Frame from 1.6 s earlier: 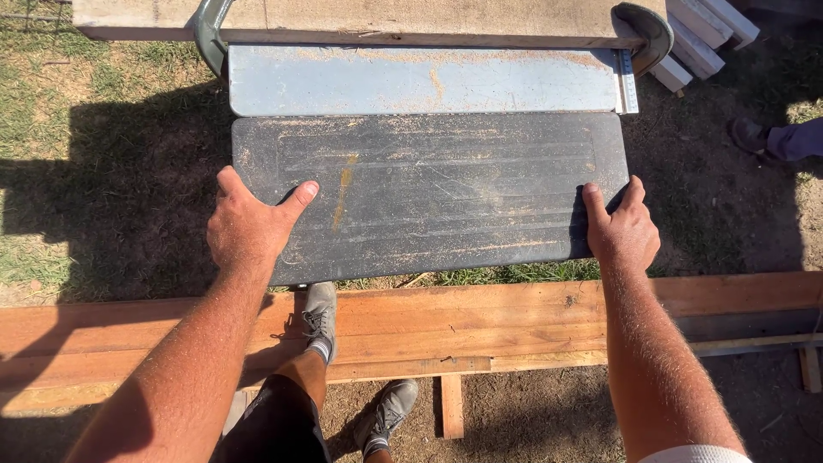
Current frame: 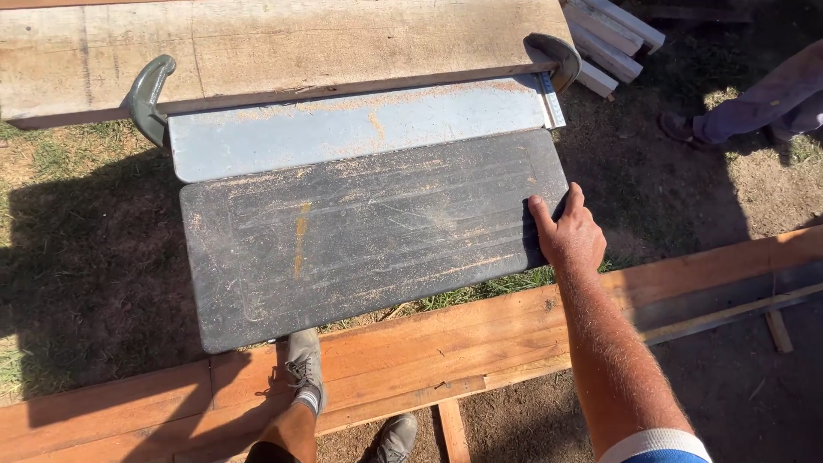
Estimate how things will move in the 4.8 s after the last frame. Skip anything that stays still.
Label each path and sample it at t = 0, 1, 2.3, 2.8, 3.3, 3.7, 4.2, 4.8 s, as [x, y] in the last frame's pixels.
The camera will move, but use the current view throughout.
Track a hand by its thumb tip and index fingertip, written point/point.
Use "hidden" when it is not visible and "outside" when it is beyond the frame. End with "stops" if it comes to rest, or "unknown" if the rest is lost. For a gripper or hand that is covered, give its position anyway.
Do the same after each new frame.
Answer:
left hand: [504, 262]/[432, 48] [282, 244]/[216, 209] unknown

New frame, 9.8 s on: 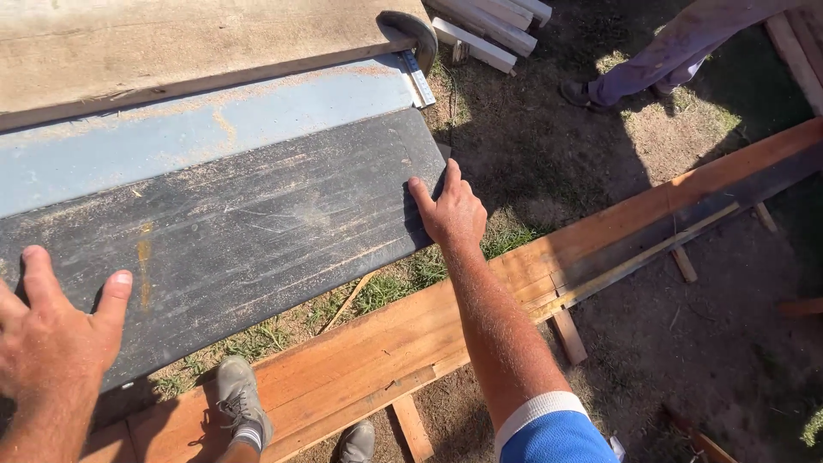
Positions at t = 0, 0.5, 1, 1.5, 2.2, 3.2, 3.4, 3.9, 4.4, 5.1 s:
left hand: [123, 278]/[29, 248] [127, 278]/[35, 250] [129, 276]/[38, 253] [131, 276]/[38, 253] [128, 277]/[38, 254] [129, 278]/[33, 255] [127, 277]/[30, 253] [125, 279]/[29, 255] [133, 282]/[40, 257] [135, 282]/[43, 259]

